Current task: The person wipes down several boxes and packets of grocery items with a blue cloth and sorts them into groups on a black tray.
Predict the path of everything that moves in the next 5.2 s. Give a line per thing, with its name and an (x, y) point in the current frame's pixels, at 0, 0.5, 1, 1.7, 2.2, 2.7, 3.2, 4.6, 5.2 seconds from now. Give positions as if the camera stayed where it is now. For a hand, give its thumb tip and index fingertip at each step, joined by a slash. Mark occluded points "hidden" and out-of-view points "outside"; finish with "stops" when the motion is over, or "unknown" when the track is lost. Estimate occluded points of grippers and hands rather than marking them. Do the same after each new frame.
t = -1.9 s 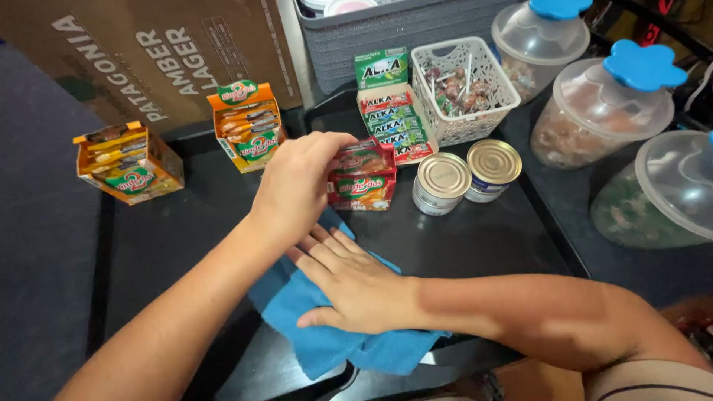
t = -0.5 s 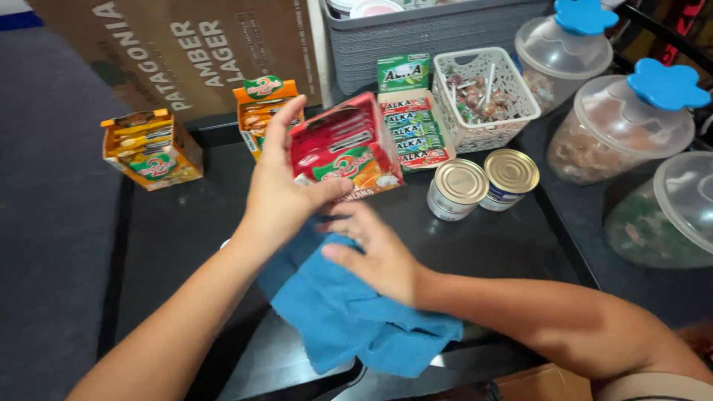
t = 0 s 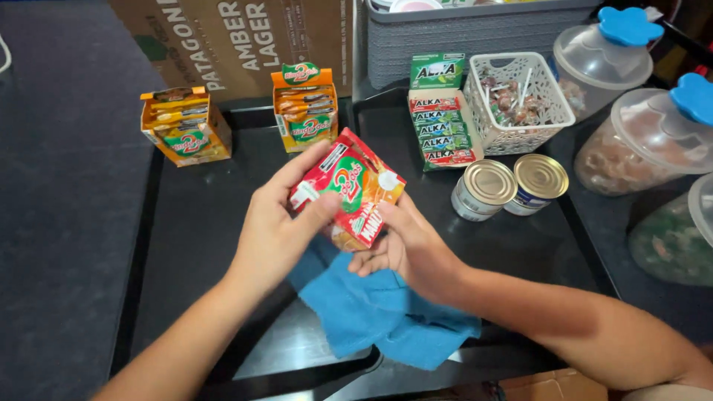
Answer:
red Rinde2 manzana box: (348, 189) (341, 206) (236, 161) (256, 147) (250, 135) (249, 122) stops
blue cloth: (379, 306) (379, 306) (379, 306) (379, 306) (379, 306) (355, 281) (441, 232) (448, 237) (448, 237)
orange Rinde2 durazno box: (185, 128) (185, 128) (185, 128) (185, 128) (185, 128) (185, 128) (193, 129) (336, 277) (336, 276)
yellow Rinde2 drink packet: hidden hidden hidden hidden hidden hidden hidden (307, 249) (282, 195)
left hand: (338, 198)/(329, 146) (340, 207)/(296, 140) (235, 181)/(200, 141) (258, 182)/(220, 162) (282, 187)/(277, 178) (258, 157)/(268, 148) (167, 104)/(176, 97) (299, 235)/(304, 234) (291, 206)/(287, 191)
right hand: (379, 205)/(362, 194) (357, 242)/(357, 200) (350, 260)/(347, 202) (353, 264)/(345, 213) (353, 267)/(343, 218) (360, 306)/(326, 315) (456, 273)/(432, 274) (343, 292)/(345, 221) (338, 282)/(337, 216)

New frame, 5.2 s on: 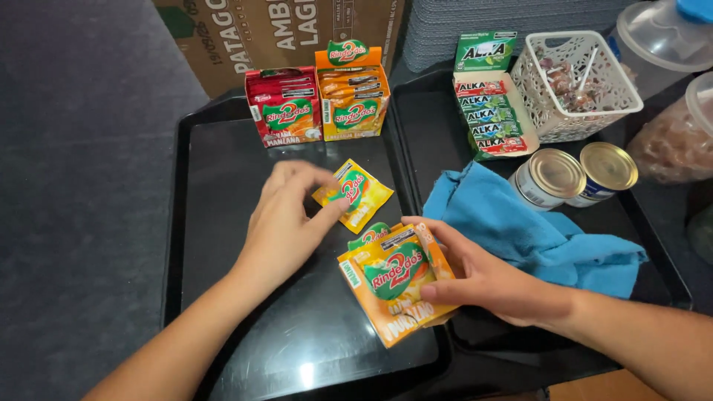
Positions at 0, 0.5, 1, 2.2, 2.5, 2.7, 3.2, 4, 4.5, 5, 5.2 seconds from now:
orange Rinde2 durazno box: (396, 281) (398, 281) (394, 278) (384, 279) (383, 278) (381, 287) (386, 281) (378, 287) (383, 295) (399, 262) (446, 212)
yellow Rinde2 drink packet: hidden (400, 271) (317, 199) (303, 223) stops
yellow Rinde2 drink packet: hidden hidden (390, 269) (353, 189) (377, 187) stops
yellow Rinde2 drink packet: hidden hidden hidden (382, 270) (383, 268) (385, 280) (328, 207) (343, 225) stops
yellow Rinde2 drink packet: hidden hidden hidden hidden hidden hidden (389, 274) (380, 280) (336, 198) (376, 186) (376, 186)
left hand: (345, 204)/(336, 187) (376, 267)/(366, 257) (287, 174)/(298, 175) (316, 180)/(319, 167) (354, 238)/(348, 246) (361, 269)/(344, 272) (293, 174)/(293, 198) (358, 282)/(342, 274) (314, 181)/(305, 191) (305, 168)/(297, 144) (376, 265)/(365, 188)
right hand: (417, 292)/(398, 215) (420, 293)/(416, 211) (421, 291)/(406, 223) (421, 286)/(401, 229) (420, 292)/(402, 229) (422, 300)/(405, 228) (424, 289)/(406, 229) (422, 308)/(408, 227) (423, 297)/(398, 238) (442, 284)/(434, 190) (476, 270)/(487, 188)

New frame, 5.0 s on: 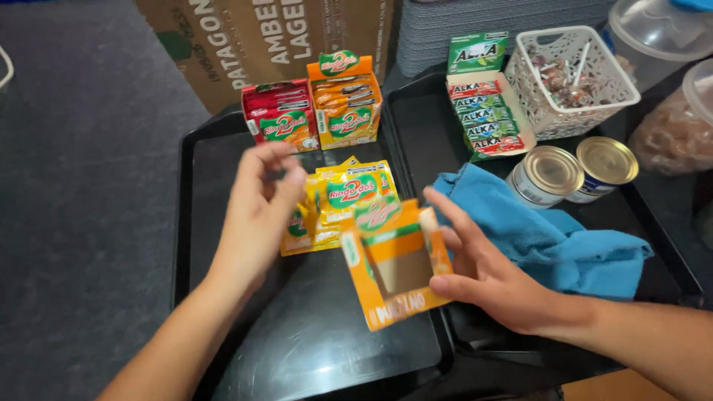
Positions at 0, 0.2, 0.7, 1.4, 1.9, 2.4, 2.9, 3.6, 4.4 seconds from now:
blue cloth: (535, 234) (535, 234) (535, 234) (536, 217) (472, 232) (468, 281) (487, 280) (488, 217) (454, 306)
orange Rinde2 durazno box: (396, 262) (439, 211) (426, 230) (396, 218) (402, 234) (429, 265) (440, 273) (402, 240) (451, 238)
left hand: (300, 175)/(293, 152) (371, 266)/(358, 191) (443, 292)/(354, 182) (409, 251)/(361, 196) (407, 267)/(366, 204) (428, 311)/(406, 220) (436, 318)/(428, 235) (418, 295)/(344, 213) (458, 314)/(413, 216)
right hand: (434, 281)/(427, 191) (466, 267)/(477, 186) (471, 288)/(479, 269) (514, 179)/(528, 158) (450, 232)/(449, 232) (422, 259)/(414, 252) (431, 280)/(445, 284) (474, 207)/(468, 185) (447, 294)/(442, 294)

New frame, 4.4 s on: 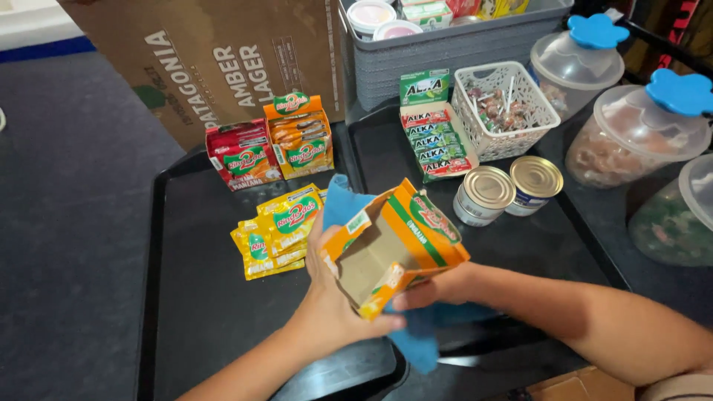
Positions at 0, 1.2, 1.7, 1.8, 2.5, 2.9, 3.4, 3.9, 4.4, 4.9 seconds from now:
blue cloth: (407, 312) (423, 256) (498, 294) (452, 295) (449, 296) (467, 307) (478, 310) (473, 307) (530, 285) (524, 282)
orange Rinde2 durazno box: (390, 247) (350, 229) (374, 181) (405, 186) (421, 191) stops
yellow Rinde2 drink packet: (292, 217) (292, 217) (292, 217) (292, 217) (292, 217) (292, 217) (292, 217) (292, 217) (315, 229) (388, 312)
left hand: (397, 315)/(355, 229) (361, 267)/(362, 222) (396, 232)/(354, 176) (398, 230)/(380, 169) (196, 243)/(183, 206) (164, 265)/(174, 236) (168, 259)/(180, 233) (290, 225)/(259, 196) (308, 246)/(291, 220) (392, 324)/(370, 288)
right hand: (400, 302)/(398, 302) (389, 253)/(381, 208) (463, 275)/(453, 256) (478, 305)/(439, 293) (442, 326)/(394, 268) (454, 310)/(392, 272) (471, 317)/(414, 300) (463, 305)/(402, 276) (522, 282)/(512, 236) (537, 352)/(520, 288)

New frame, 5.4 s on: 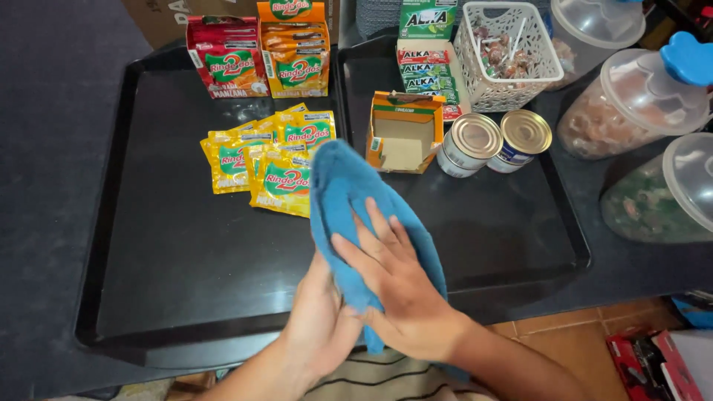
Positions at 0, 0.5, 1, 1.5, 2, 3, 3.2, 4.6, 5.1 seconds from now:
blue cloth: (373, 228) (429, 227) (371, 240) (400, 260) (401, 268) (398, 269) (399, 269) (409, 265) (410, 268)
yellow Rinde2 drink packet: (363, 238) (380, 237) (376, 238) (370, 238) (434, 101) (446, 124) (452, 126) (414, 128) (414, 128)
left hand: (332, 234)/(372, 213) (366, 227)/(325, 183) (318, 237)/(387, 220) (354, 239)/(376, 191) (382, 111)/(366, 107) (400, 122)/(408, 115) (398, 126)/(401, 100) (298, 178)/(325, 146) (284, 217)/(290, 159)
right hand: (351, 306)/(336, 242) (444, 255)/(449, 223) (353, 335)/(324, 264) (395, 287)/(378, 260) (420, 292)/(387, 253) (419, 296)/(387, 255) (422, 296)/(388, 256) (422, 284)/(401, 237) (420, 270)/(408, 226)

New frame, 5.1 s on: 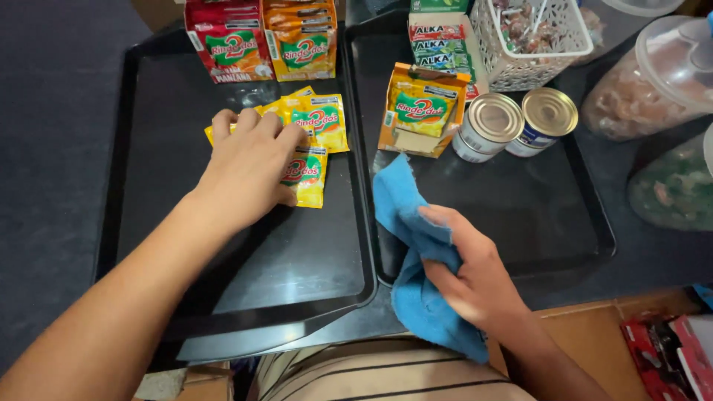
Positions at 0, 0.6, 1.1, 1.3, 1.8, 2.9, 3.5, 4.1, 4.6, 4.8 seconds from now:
blue cloth: (421, 256) (429, 246) (409, 192) (365, 221) (386, 220) (388, 224) (407, 235) (397, 227) (392, 225) (412, 230)
yellow Rinde2 drink packet: (296, 175) (244, 173) (369, 209) (366, 227) (361, 259) hidden (351, 179) (436, 92) (435, 107) (428, 110)
left hand: (289, 204)/(294, 143) (237, 185)/(247, 165) (368, 235)/(408, 221) (308, 229)/(369, 192) (351, 223)/(319, 179) (369, 216)/(350, 179) (362, 206)/(367, 185) (420, 89)/(414, 76) (411, 94)/(439, 31) (370, 99)/(380, 32)
right hand: (432, 258)/(419, 212) (436, 243)/(433, 205) (387, 264)/(418, 163) (350, 309)/(345, 218) (413, 271)/(377, 236) (400, 292)/(388, 227) (420, 262)/(384, 215) (407, 257)/(384, 215) (405, 256)/(384, 215) (414, 245)/(399, 203)

